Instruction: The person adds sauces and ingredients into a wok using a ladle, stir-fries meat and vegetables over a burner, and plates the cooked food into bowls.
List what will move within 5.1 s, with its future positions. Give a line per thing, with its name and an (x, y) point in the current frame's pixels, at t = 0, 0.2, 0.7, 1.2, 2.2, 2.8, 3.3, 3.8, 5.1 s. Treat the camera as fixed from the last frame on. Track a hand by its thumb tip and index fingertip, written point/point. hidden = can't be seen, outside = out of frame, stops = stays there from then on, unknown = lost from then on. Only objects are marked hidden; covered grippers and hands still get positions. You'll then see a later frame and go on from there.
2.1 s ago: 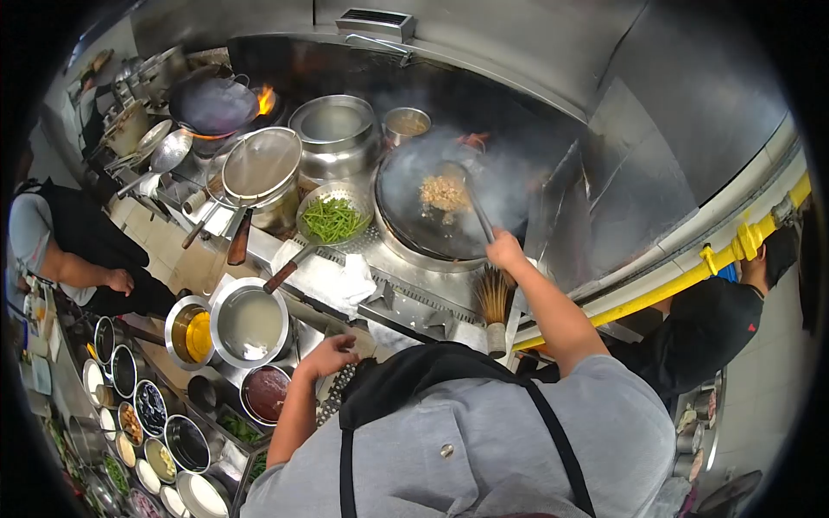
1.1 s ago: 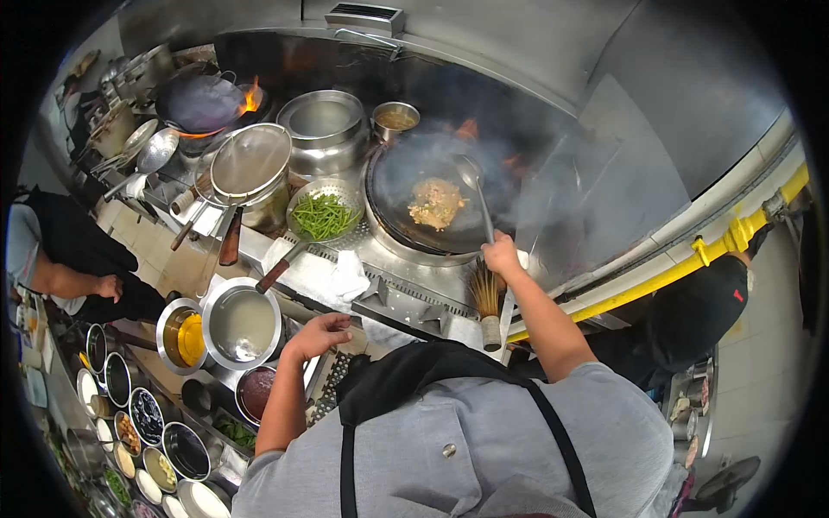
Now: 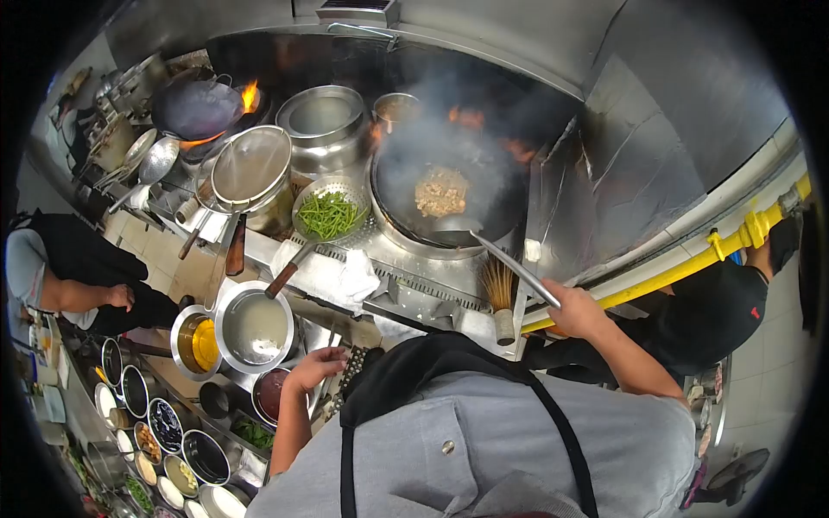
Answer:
black wok: (449, 185) (449, 185) (449, 185) (449, 185) (453, 186) (454, 201) (454, 199) (451, 205) (453, 184)
long steel ladle with wooden grip: (509, 262) (487, 228) (477, 209) (477, 198) (493, 212) (519, 262) (502, 238) (519, 213) (474, 208)
left hand: (346, 362)/(346, 349) (369, 338)/(370, 318) (382, 353)/(387, 330) (388, 344)/(394, 323) (464, 248)/(452, 250) (476, 270)/(459, 273) (469, 270)/(451, 269) (472, 270)/(451, 272) (445, 269)/(440, 246)
right hand: (558, 308)/(547, 280) (522, 268)/(513, 244) (480, 232)/(484, 231) (480, 222)/(482, 220) (511, 253)/(510, 238) (560, 305)/(550, 277) (537, 277)/(528, 257) (533, 246)/(532, 242) (474, 228)/(479, 232)

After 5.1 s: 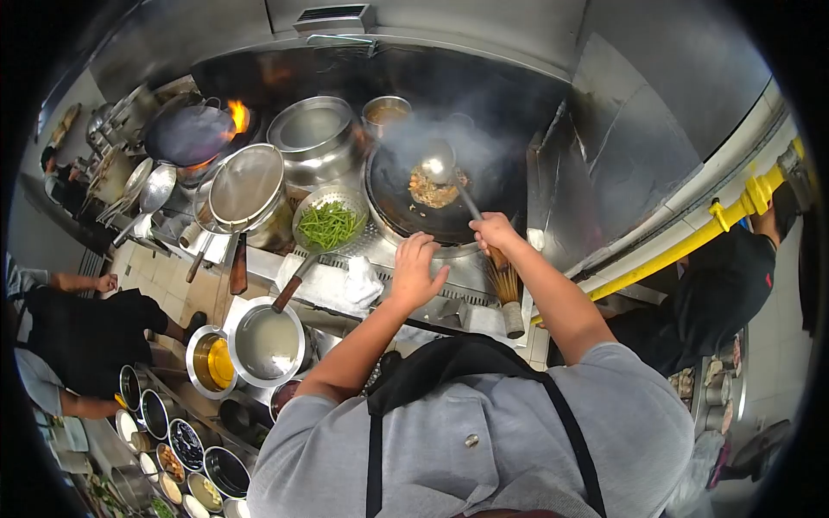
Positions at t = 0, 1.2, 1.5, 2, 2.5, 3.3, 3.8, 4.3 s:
black wok: (446, 181) (445, 204) (447, 212) (442, 185) stops
long steel ladle with wooden grip: (469, 203) (491, 234) (494, 214) (478, 208) (483, 220) (512, 225) (541, 226) (519, 207)
perforated steel skimmer with wooden handle: (328, 225) (328, 225) (328, 225) (328, 225) (328, 225) (328, 226) (328, 223) (415, 148)
left hand: (444, 268)/(437, 245) (481, 260)/(460, 268) (485, 287)/(464, 293) (454, 274)/(447, 258) (466, 366)/(462, 350) (313, 275)/(321, 287) (336, 319)/(335, 327) (401, 227)/(385, 228)
right hand: (471, 223)/(476, 227) (530, 272)/(525, 256) (523, 252)/(520, 235) (502, 235)/(500, 215) (511, 257)/(511, 244) (539, 265)/(535, 245) (556, 273)/(551, 255) (538, 253)/(537, 230)

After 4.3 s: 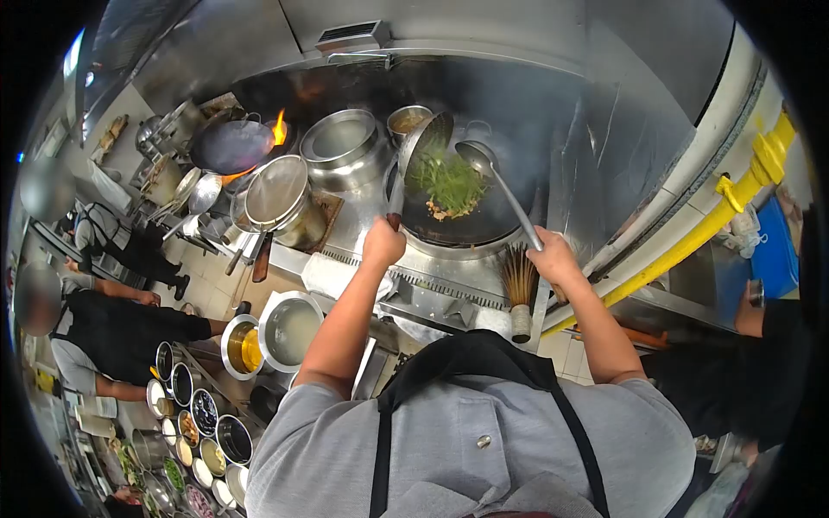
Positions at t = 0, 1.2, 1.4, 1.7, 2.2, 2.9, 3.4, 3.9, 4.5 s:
long steel ladle with wooden grip: (513, 203) (445, 232) (293, 333) (187, 405) (186, 410) (175, 410) (169, 378) (443, 222) (414, 247)
perforated steel skimmer with wooden handle: (421, 153) (352, 229) stops
left hand: (396, 226)/(384, 227) (315, 285)/(324, 290) (302, 339)/(298, 338) (283, 455)/(286, 444) (257, 477)/(257, 466) (259, 476)/(258, 464) (271, 468)/(270, 455) (338, 454)/(337, 439) (330, 477)/(330, 469)
right hand: (533, 251)/(535, 227) (506, 311)/(495, 283) (373, 390)/(358, 363) (214, 417)/(212, 408) (206, 420)/(204, 414) (193, 415)/(194, 412) (193, 377)/(186, 388) (462, 251)/(459, 247) (433, 297)/(428, 286)

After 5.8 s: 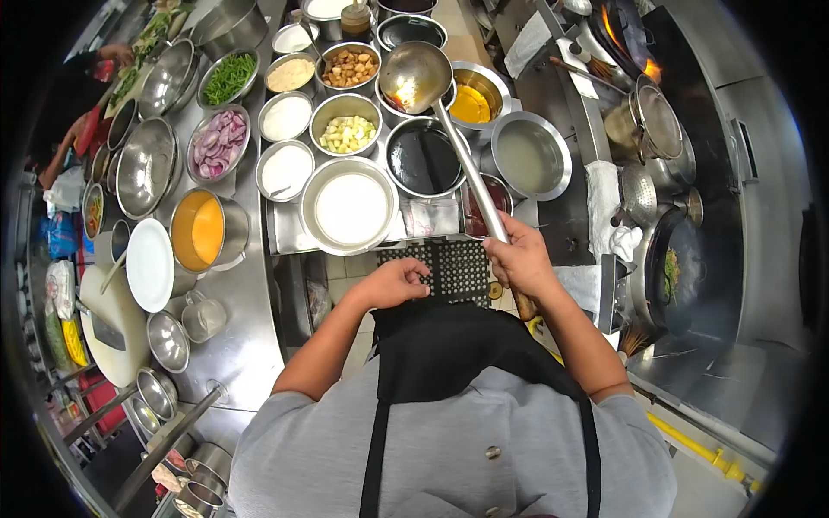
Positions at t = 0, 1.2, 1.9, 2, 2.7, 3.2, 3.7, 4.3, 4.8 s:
long steel ladle with wooden grip: (466, 166) (692, 316) (685, 311) (693, 328) (688, 348) (695, 347) (690, 339) (692, 346) (696, 343)
left hand: (426, 292)/(427, 275) (557, 335)/(564, 333) (672, 308)/(667, 302) (670, 316)/(663, 308) (677, 323)/(668, 312) (678, 321)/(670, 310) (671, 320)/(665, 305) (676, 333)/(671, 319) (672, 325)/(676, 310)
right hand: (487, 243)/(481, 220) (677, 342)/(681, 337) (671, 345)/(679, 337) (680, 366)/(687, 355) (681, 379)/(687, 364) (687, 381)/(693, 368) (682, 367)/(688, 357) (685, 378)/(690, 367) (687, 379)/(692, 366)

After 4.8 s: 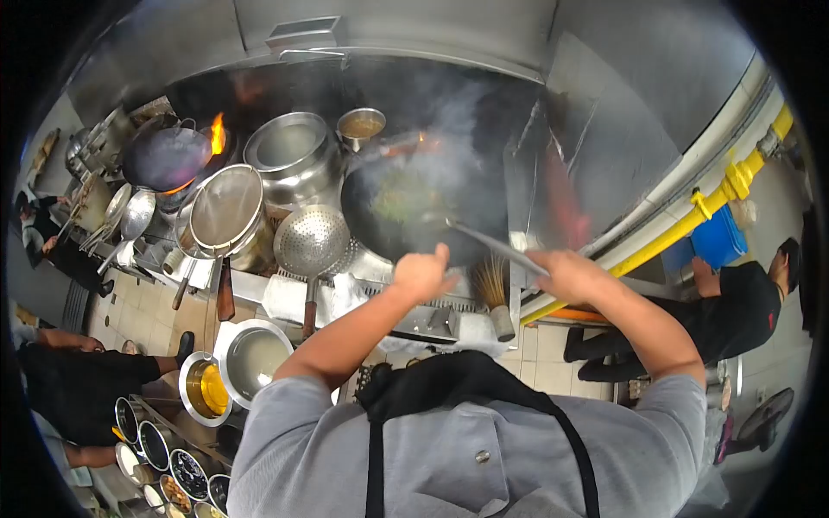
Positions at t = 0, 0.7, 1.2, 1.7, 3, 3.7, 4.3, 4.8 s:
long steel ladle with wooden grip: (492, 245) (491, 256) (505, 256) (496, 237) (498, 261) (475, 240) (464, 231) (480, 250)
left hand: (456, 274)/(438, 259) (462, 289)/(449, 269) (449, 284)/(441, 264) (447, 278)/(437, 251) (460, 294)/(444, 270) (449, 280)/(438, 260) (452, 281)/(441, 260) (455, 291)/(441, 266)
right hand: (541, 281)/(529, 256) (542, 291)/(528, 262) (553, 285)/(538, 258) (541, 278)/(530, 247) (549, 293)/(535, 267) (511, 270)/(501, 249) (505, 268)/(496, 247) (531, 284)/(517, 261)

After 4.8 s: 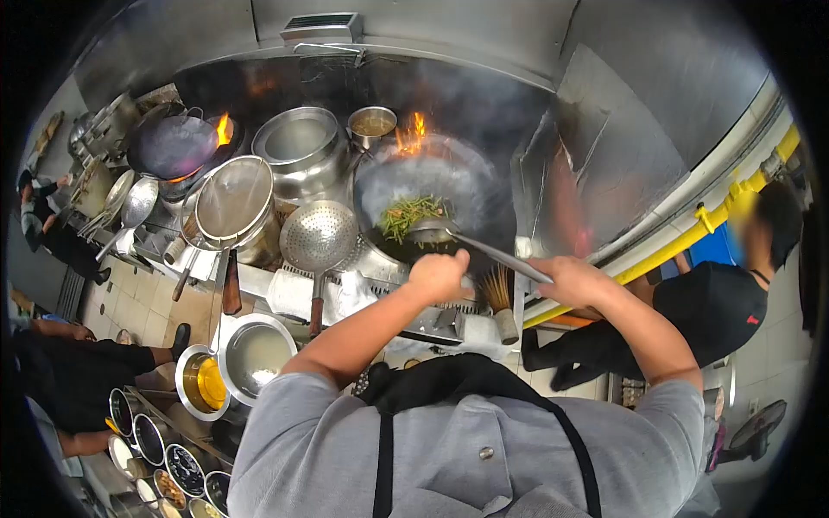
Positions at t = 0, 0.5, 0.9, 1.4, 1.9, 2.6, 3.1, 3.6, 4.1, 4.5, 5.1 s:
black wok: (435, 210) (438, 218) (438, 220) (435, 231) (436, 210) (435, 222) (434, 219) (434, 210) (424, 200) (426, 202) (432, 284)
long steel ladle with wooden grip: (495, 254) (503, 255) (489, 221) (488, 212) (476, 224) (482, 215) (472, 210) (467, 216) (461, 232) (473, 212) (453, 331)
left hand: (467, 293)/(454, 268) (467, 290)/(456, 268) (463, 302)/(453, 277) (459, 309)/(452, 287) (449, 289)/(445, 273) (455, 314)/(452, 297) (451, 309)/(449, 295) (458, 297)/(447, 276) (450, 287)/(442, 263) (442, 292)/(435, 269) (454, 364)/(436, 355)
right hand: (542, 289)/(530, 266) (550, 290)/(540, 266) (527, 261)/(523, 233) (520, 254)/(519, 229) (508, 260)/(508, 239) (513, 258)/(512, 229) (499, 255)/(498, 230) (498, 259)/(497, 233) (506, 280)/(498, 251) (499, 261)/(504, 233) (480, 356)/(481, 349)

